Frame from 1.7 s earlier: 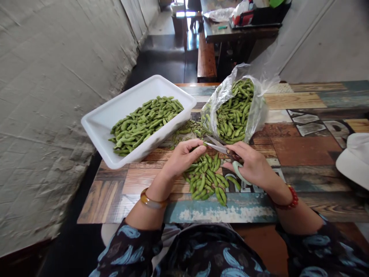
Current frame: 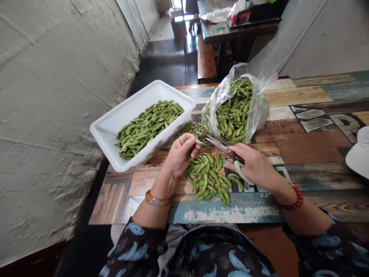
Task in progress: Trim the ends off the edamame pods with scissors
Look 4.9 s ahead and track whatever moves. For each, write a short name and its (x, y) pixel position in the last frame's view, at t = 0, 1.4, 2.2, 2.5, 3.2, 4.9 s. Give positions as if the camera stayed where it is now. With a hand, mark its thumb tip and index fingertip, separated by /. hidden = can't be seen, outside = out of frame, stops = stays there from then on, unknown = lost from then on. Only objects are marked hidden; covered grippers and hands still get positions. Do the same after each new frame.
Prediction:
scissors with pale green handles: (225, 149) (225, 156) (228, 152) (233, 150) (226, 156) (224, 157)
small bunch of green edamame pods: (197, 142) (196, 150) (205, 159) (199, 148) (198, 151) (197, 148)
left hand: (199, 139)/(194, 142) (211, 150)/(209, 151) (210, 162)/(216, 160) (208, 150)/(205, 151) (216, 152)/(212, 152) (211, 148)/(203, 147)
right hand: (226, 164)/(224, 150) (222, 168)/(223, 160) (225, 164)/(224, 152) (226, 159)/(227, 148) (222, 170)/(220, 154) (220, 168)/(223, 163)

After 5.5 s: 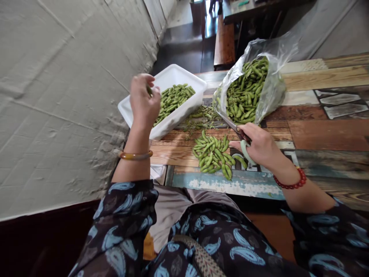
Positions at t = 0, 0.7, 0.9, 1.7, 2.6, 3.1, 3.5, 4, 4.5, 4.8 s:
scissors with pale green handles: (238, 132) (241, 131) (242, 130) (246, 126) (233, 137) (229, 140) (229, 142) (232, 137) (229, 140) (229, 141)
left hand: (167, 93)/(158, 83) (214, 169)/(213, 149) (227, 159)/(234, 144) (204, 146)/(203, 145) (212, 133)/(215, 133) (216, 140)/(216, 140) (216, 142)/(218, 141) (209, 137)/(208, 137) (208, 136)/(205, 135) (211, 139)/(209, 138)
right hand: (229, 143)/(231, 132) (232, 142)/(234, 131) (234, 139)/(234, 130) (236, 133)/(237, 125) (229, 148)/(227, 134) (225, 152)/(221, 138) (224, 154)/(221, 139) (227, 147)/(227, 139) (224, 153)/(223, 139) (224, 153)/(224, 142)

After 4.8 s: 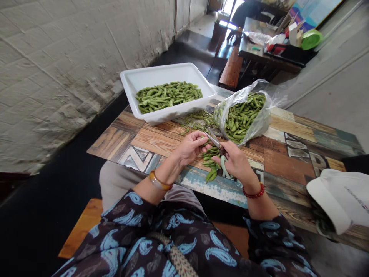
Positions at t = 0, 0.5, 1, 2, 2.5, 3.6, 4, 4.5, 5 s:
left hand: (211, 139)/(206, 138) (204, 140)/(204, 132) (209, 136)/(206, 139) (213, 142)/(210, 145) (206, 139)/(207, 138) (213, 141)/(208, 142) (215, 144)/(212, 147) (202, 131)/(197, 135) (205, 131)/(199, 135)
right hand: (213, 157)/(216, 147) (218, 151)/(220, 145) (215, 156)/(217, 144) (215, 158)/(218, 156) (216, 155)/(218, 153) (214, 160)/(216, 149) (214, 159)/(217, 155) (218, 153)/(219, 147) (217, 154)/(219, 147)

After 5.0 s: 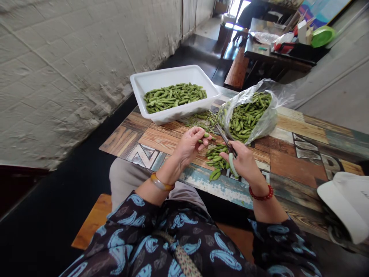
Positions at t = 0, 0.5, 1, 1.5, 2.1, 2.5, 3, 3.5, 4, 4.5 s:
scissors with pale green handles: (229, 145) (233, 145) (234, 144) (230, 143) (227, 146) (227, 146) (226, 145) (228, 145) (226, 147) (237, 142)
green edamame pod: hidden (210, 136) (212, 133) (215, 130) (212, 133) (211, 132) (212, 133) (211, 131) (211, 132) hidden
left hand: (209, 130)/(203, 134) (189, 91)/(186, 84) (211, 138)/(212, 141) (218, 132)/(216, 134) (220, 137)/(219, 141) (221, 137)/(220, 142) (219, 137)/(215, 138) (212, 130)/(208, 130) (211, 129)/(207, 129) (214, 152)/(214, 151)
right hand: (221, 153)/(223, 146) (224, 150)/(225, 142) (226, 148)/(227, 142) (222, 152)/(225, 140) (219, 155)/(221, 144) (219, 155)/(221, 144) (220, 154)/(221, 147) (219, 155)/(223, 142) (219, 155)/(222, 151) (227, 148)/(230, 140)

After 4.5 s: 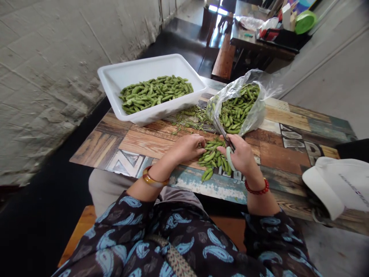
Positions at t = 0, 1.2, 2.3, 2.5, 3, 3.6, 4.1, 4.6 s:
scissors with pale green handles: (227, 140) (216, 148) (215, 143) (215, 140) (230, 136) (226, 138) (222, 141) (217, 144)
small bunch of green edamame pods: (202, 146) (198, 138) (199, 136) (199, 136) (211, 139) (197, 131) (200, 133) (196, 138)
left hand: (205, 152)/(204, 150) (210, 143)/(208, 144) (208, 140)/(207, 141) (207, 139)/(204, 139) (210, 144)/(212, 140) (206, 136)/(205, 136) (205, 137)/(206, 140) (205, 139)/(209, 142)
right hand: (217, 147)/(220, 138) (210, 157)/(211, 149) (210, 153)/(210, 141) (212, 151)/(212, 142) (220, 144)/(222, 136) (217, 146)/(219, 137) (213, 154)/(215, 140) (211, 155)/(212, 141)

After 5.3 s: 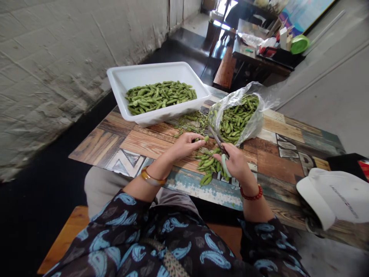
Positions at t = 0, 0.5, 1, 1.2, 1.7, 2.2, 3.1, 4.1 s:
scissors with pale green handles: (221, 146) (221, 149) (220, 150) (220, 150) (219, 151) (219, 153) (230, 146) (220, 148)
small bunch of green edamame pods: (203, 139) (199, 139) (198, 141) (198, 141) (197, 141) (195, 143) (197, 137) (198, 135)
left hand: (207, 143)/(207, 146) (207, 141)/(208, 142) (208, 144)/(210, 145) (207, 144)/(209, 146) (206, 144)/(207, 149) (202, 148)/(203, 151) (203, 135)/(201, 140) (205, 136)/(204, 134)
right hand: (215, 154)/(216, 149) (214, 159)/(215, 147) (213, 162)/(214, 149) (213, 161)/(215, 150) (214, 161)/(216, 156) (216, 164)/(216, 151) (221, 152)/(222, 145) (211, 158)/(215, 146)

